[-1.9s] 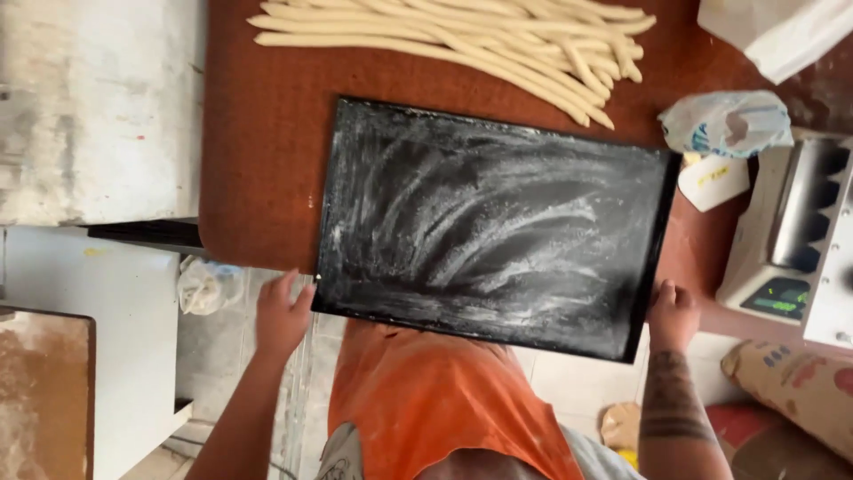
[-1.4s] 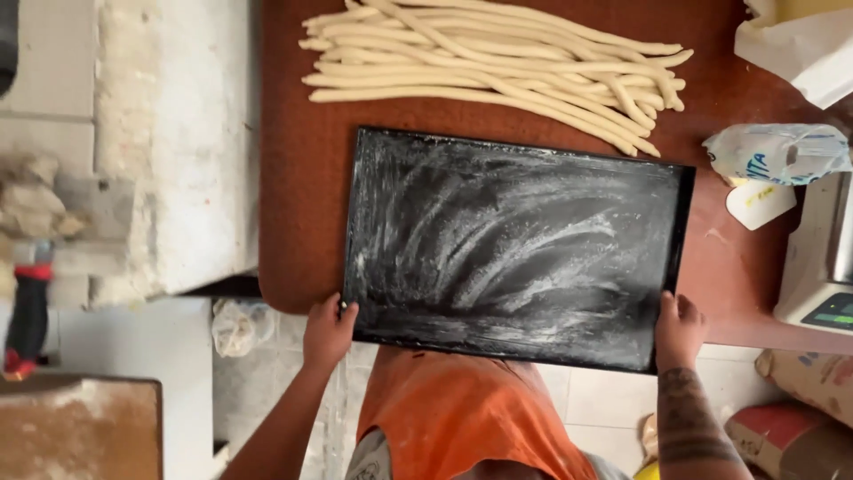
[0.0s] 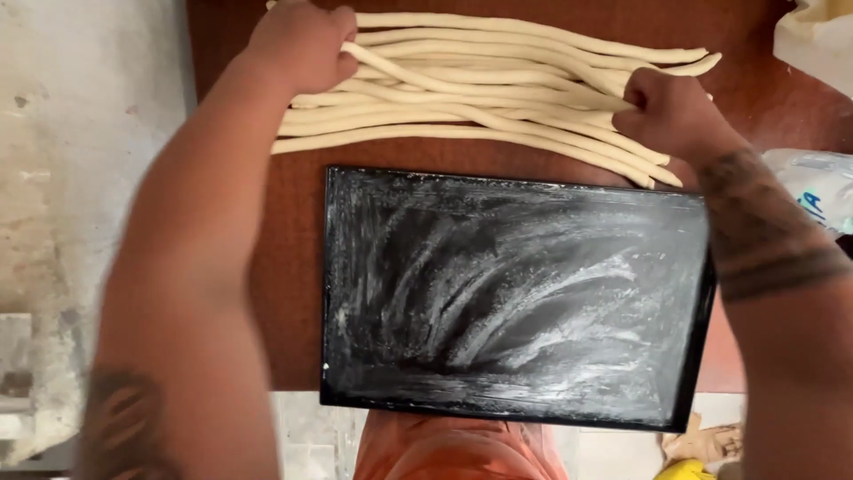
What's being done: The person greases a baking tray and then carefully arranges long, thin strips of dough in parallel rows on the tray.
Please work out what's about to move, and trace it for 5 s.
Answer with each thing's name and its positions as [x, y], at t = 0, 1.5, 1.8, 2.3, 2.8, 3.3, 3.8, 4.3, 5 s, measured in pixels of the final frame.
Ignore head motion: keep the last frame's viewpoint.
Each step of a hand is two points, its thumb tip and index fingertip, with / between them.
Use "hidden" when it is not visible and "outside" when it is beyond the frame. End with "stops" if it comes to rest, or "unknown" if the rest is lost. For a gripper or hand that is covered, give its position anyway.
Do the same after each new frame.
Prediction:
long thin dough strip: [493, 40] [496, 198] [489, 197] [489, 198] [509, 202] [521, 199] [529, 201] [543, 207] [528, 213]
left hand: [351, 70]/[344, 55] [342, 197]/[346, 185] [340, 194]/[337, 186] [367, 210]/[357, 179] [439, 238]/[434, 197] [511, 205]/[516, 193] [526, 212]/[538, 196] [556, 204]/[567, 203] [615, 225]/[634, 204]
right hand: [627, 127]/[637, 124] [505, 206]/[506, 192] [455, 196]/[451, 187] [374, 246]/[386, 195] [504, 231]/[526, 201] [624, 228]/[636, 219] [658, 239]/[670, 219] [690, 238]/[718, 228] [720, 229]/[730, 212]

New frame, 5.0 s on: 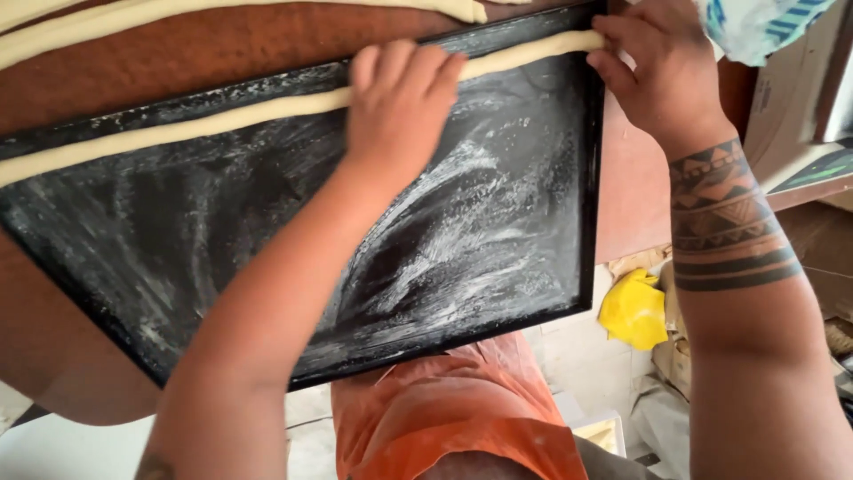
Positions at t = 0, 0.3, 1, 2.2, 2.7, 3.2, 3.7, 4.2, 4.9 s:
long thin dough strip: [344, 97] [352, 93] [327, 97] [337, 83] stops
long thin dough strip: hidden hidden hidden hidden hidden hidden [217, 152] [248, 162] [224, 167]
left hand: [447, 87]/[459, 45] [478, 45]/[490, 37] [491, 115]/[508, 69] [137, 125]/[112, 86] outside unknown
right hand: [594, 46]/[603, 12] [597, 34]/[602, 19] [571, 46]/[584, 8] [404, 53]/outside outside outside unknown

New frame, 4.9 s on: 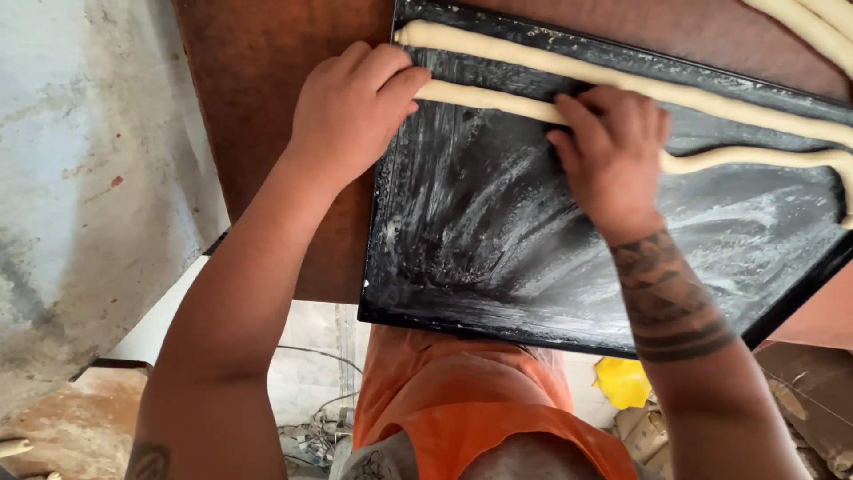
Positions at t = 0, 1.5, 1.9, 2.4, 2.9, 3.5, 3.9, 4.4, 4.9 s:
long thin dough strip: [640, 140] [634, 131] [615, 131] [618, 129] [626, 127] [631, 129] [629, 126] [611, 122] [623, 119]
left hand: [411, 92]/[417, 72] [654, 123]/[683, 123] [755, 134]/[782, 143] [754, 158]/[792, 150] [803, 172]/[838, 159] [847, 160]/outside [796, 188]/[847, 176] [732, 212]/[787, 160] [673, 190]/[707, 132]
right hand: [557, 123]/[573, 96] [762, 154]/[777, 135] outside outside outside outside outside [764, 220]/[821, 159] [721, 198]/[774, 137]

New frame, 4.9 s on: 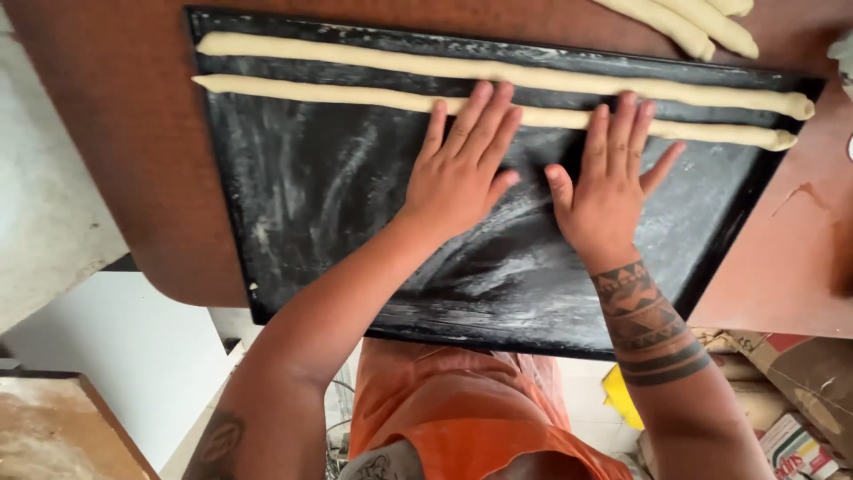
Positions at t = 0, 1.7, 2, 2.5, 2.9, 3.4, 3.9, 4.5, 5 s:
long thin dough strip: hidden [472, 153] [419, 147] [359, 130] [343, 131] [368, 126] [474, 134] [522, 144] [569, 150]
left hand: [524, 172]/[522, 108] [248, 152]/[251, 156] [248, 155]/[247, 135] [237, 128]/[233, 110] [243, 120]/[227, 112] [235, 125]/[229, 110] [415, 156]/[425, 133] [592, 159]/[606, 149] [627, 165]/[658, 152]
right hand: [550, 172]/[600, 107] [741, 188]/[755, 177] [433, 164]/[435, 129] [400, 140]/[401, 122] [346, 136]/[345, 111] [408, 141]/[421, 119] [529, 154]/[535, 135] [717, 187]/[733, 177] [725, 185]/[764, 164]

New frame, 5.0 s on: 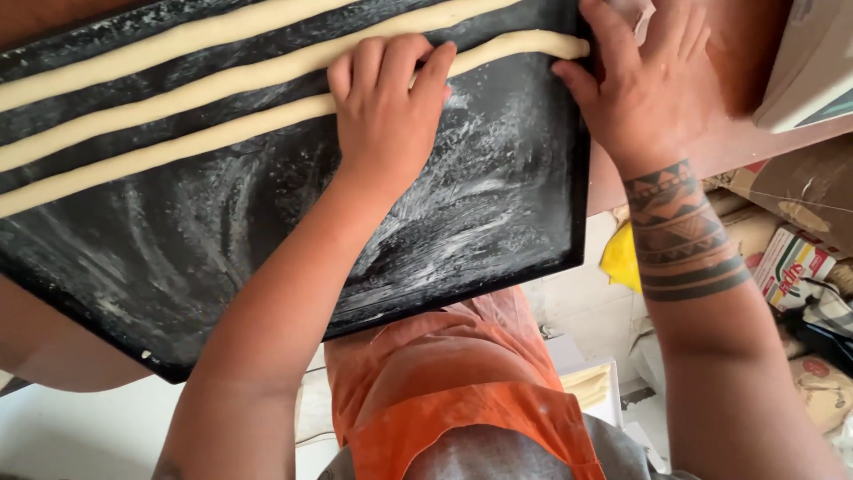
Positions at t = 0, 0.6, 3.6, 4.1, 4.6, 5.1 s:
long thin dough strip: [320, 105] [318, 104] [285, 109] stops
long thin dough strip: hidden hidden outside [16, 189] [249, 173] [198, 192]
left hand: [439, 78]/[447, 54] [474, 49]/[485, 37] outside outside [52, 280]/[46, 286] [29, 270]/[22, 233]
right hand: [551, 55]/[583, 12] [555, 40]/[573, 7] outside unknown

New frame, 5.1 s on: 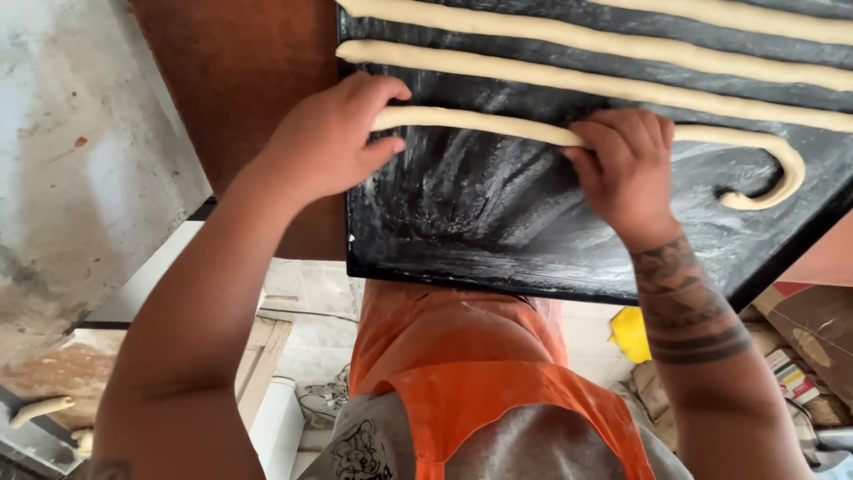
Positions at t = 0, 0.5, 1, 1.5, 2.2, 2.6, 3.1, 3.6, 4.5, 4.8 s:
long thin dough strip: [620, 136] [595, 128] [589, 125] [617, 132] [655, 130] [648, 133] [668, 137] [686, 139] [672, 132] [677, 134]
left hand: [391, 131]/[401, 95] [361, 108]/[368, 94] [367, 96]/[359, 90] [361, 99]/[365, 78] [691, 124]/[707, 129] [726, 133]/[753, 129] [756, 144]/[779, 141] [783, 145]/[798, 145] [842, 149]/outside outside
right hand: [565, 143]/[575, 126] [533, 129]/[542, 105] [550, 118]/[543, 99] [617, 136]/[620, 117] [755, 175]/[810, 177] [811, 194]/[831, 166] [837, 188]/outside outside outside outside

